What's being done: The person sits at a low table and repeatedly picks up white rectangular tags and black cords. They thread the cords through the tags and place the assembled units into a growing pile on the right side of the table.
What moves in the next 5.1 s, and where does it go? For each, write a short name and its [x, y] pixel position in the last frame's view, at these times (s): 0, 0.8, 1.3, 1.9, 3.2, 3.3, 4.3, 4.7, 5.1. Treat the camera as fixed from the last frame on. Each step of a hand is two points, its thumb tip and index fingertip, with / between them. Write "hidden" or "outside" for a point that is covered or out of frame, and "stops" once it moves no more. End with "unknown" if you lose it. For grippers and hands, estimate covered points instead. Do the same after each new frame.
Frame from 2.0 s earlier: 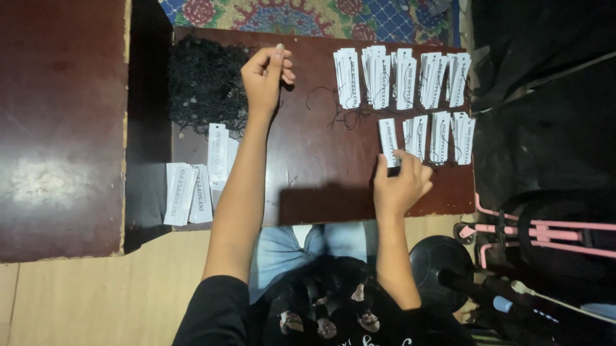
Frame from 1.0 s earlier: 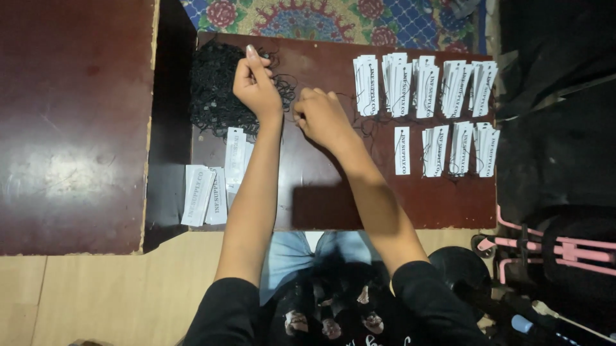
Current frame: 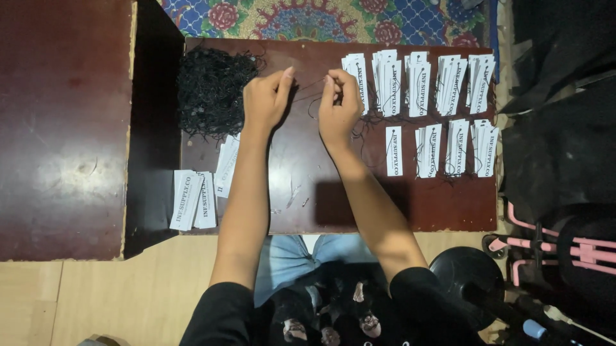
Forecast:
white printed tag: hidden hidden hidden hidden hidden hidden [218, 158] [308, 66] [311, 86]
thin black cord: [310, 88] [314, 78] [316, 79] [313, 82] [316, 95] [316, 96] [315, 94] [310, 98] [286, 76]
left hand: [290, 71]/[280, 97] [311, 85]/[319, 63] [310, 80]/[315, 73] [312, 78]/[314, 77] [309, 83]/[308, 86] [309, 83]/[308, 85] [307, 81]/[306, 81] [303, 79]/[303, 79] [283, 67]/[285, 66]
right hand: [332, 77]/[330, 74] [321, 79]/[318, 74] [321, 77]/[319, 74] [317, 77]/[315, 78] [242, 150]/[234, 161] [238, 150]/[231, 160] [212, 144]/[213, 145] [311, 70]/[315, 52] [318, 81]/[315, 75]

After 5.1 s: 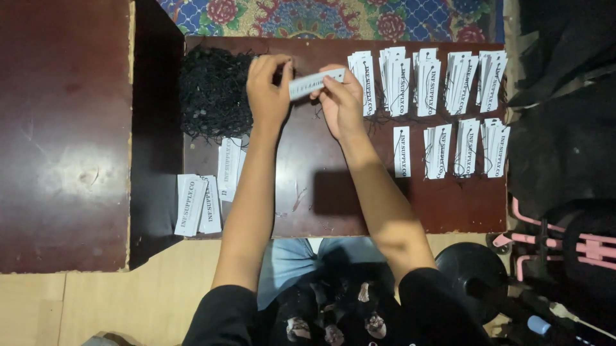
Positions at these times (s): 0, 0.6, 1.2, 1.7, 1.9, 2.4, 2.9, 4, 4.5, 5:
white printed tag: [317, 84] [316, 105] [314, 104] [325, 98] [327, 99] [325, 99] [292, 125] [332, 97] [330, 92] [327, 90]
thin black cord: [292, 73] [307, 76] [311, 67] [294, 94] [299, 87] [272, 81] [258, 94] [321, 81] [321, 76] [314, 79]
left hand: [288, 64]/[291, 63] [304, 70]/[308, 65] [308, 71]/[313, 67] [262, 50]/[266, 43] [276, 52]/[279, 45] [221, 51]/[221, 48] [216, 51]/[218, 48] [312, 70]/[316, 69] [310, 69]/[314, 67] [320, 79]/[326, 77]
right hand: [325, 79]/[321, 72] [314, 92]/[311, 74] [316, 94]/[311, 75] [331, 88]/[333, 70] [332, 88]/[335, 71] [330, 88]/[332, 64] [285, 122]/[267, 109] [331, 86]/[329, 79] [333, 85]/[331, 79] [320, 79]/[323, 75]

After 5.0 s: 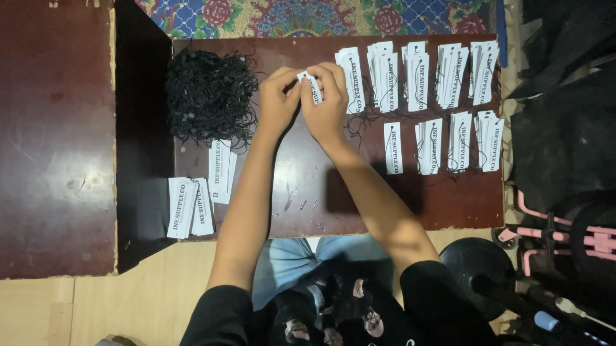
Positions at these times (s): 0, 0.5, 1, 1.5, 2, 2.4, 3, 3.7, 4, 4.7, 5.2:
white printed tag: [313, 89] [312, 87] [320, 84] [309, 88] [305, 87] [306, 85] [309, 84] [300, 93] [298, 94] [273, 76] [279, 72]
thin black cord: [299, 79] [298, 75] [304, 72] [292, 74] [289, 72] [296, 67] [297, 66] [304, 69] [306, 70] [283, 87] [286, 82]
left hand: [307, 78]/[312, 76] [298, 76]/[304, 65] [293, 67]/[295, 61] [278, 60]/[288, 73] [287, 58]/[295, 68] [297, 66]/[301, 64] [301, 73]/[306, 70] [303, 74]/[309, 70] [302, 72]/[307, 70] [261, 58]/[268, 59] [265, 58]/[270, 58]
right hand: [306, 78]/[308, 74] [307, 80]/[308, 72] [319, 80]/[318, 66] [306, 85]/[307, 72] [302, 84]/[305, 71] [303, 80]/[308, 66] [301, 78]/[306, 66] [309, 74]/[308, 73] [312, 75]/[310, 78] [303, 118]/[300, 125] [292, 89]/[299, 78]

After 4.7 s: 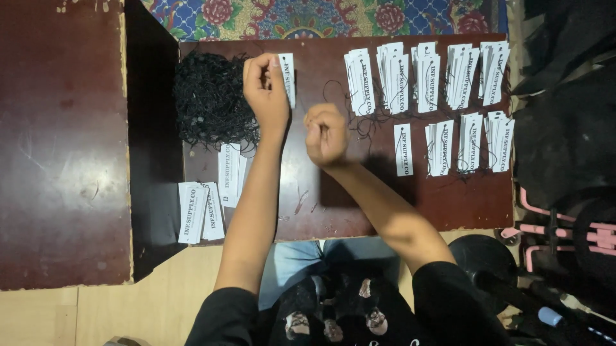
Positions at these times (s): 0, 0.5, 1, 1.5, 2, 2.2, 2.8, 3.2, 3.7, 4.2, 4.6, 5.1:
white printed tag: [288, 81] [294, 77] [293, 72] [285, 71] [328, 85] [395, 139] [396, 149] [404, 151] stops
thin black cord: [299, 92] [301, 86] [293, 81] [284, 80] [326, 87] [394, 139] [396, 151] [403, 153] stops
thin black cord: hidden hidden hidden hidden hidden hidden hidden hidden hidden [268, 83] [266, 85] [282, 85]
left hand: [273, 61]/[280, 62] [276, 62]/[282, 61] [270, 62]/[275, 61] [262, 62]/[268, 60] [266, 57]/[276, 58] [271, 57]/[279, 60] [271, 58]/[279, 61] [269, 59]/[277, 61] [269, 58]/[276, 58] [213, 75]/[220, 69] [229, 66]/[237, 64] [269, 62]/[275, 65]
right hand: [316, 121]/[313, 129] [302, 91]/[310, 81] [300, 93]/[308, 78] [298, 95]/[301, 85] [343, 111]/[347, 104] [398, 153]/[401, 149] [396, 165]/[403, 167] [399, 167]/[405, 177] [393, 158]/[396, 155] [269, 109]/[266, 89] [270, 94]/[271, 88] [285, 87]/[280, 83]

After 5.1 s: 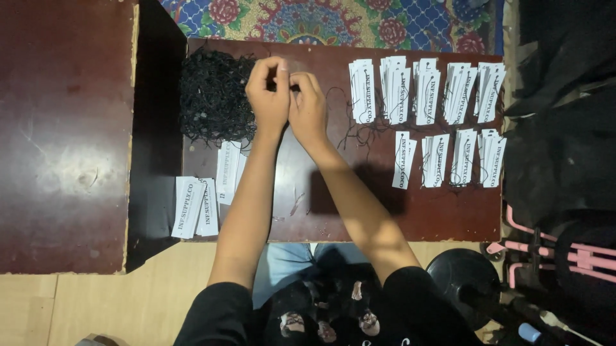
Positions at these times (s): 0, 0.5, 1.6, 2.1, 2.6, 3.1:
thin black cord: [291, 88] [293, 83] [300, 70] [302, 75] [297, 85] [283, 95]
left hand: [280, 65]/[286, 68] [278, 63]/[285, 74] [285, 63]/[289, 64] [291, 67]/[287, 93] [291, 64]/[297, 71] [248, 59]/[258, 57]
right hand: [292, 91]/[289, 86] [303, 85]/[296, 77] [310, 79]/[308, 69] [318, 76]/[314, 66] [308, 95]/[297, 103] [314, 109]/[313, 121]

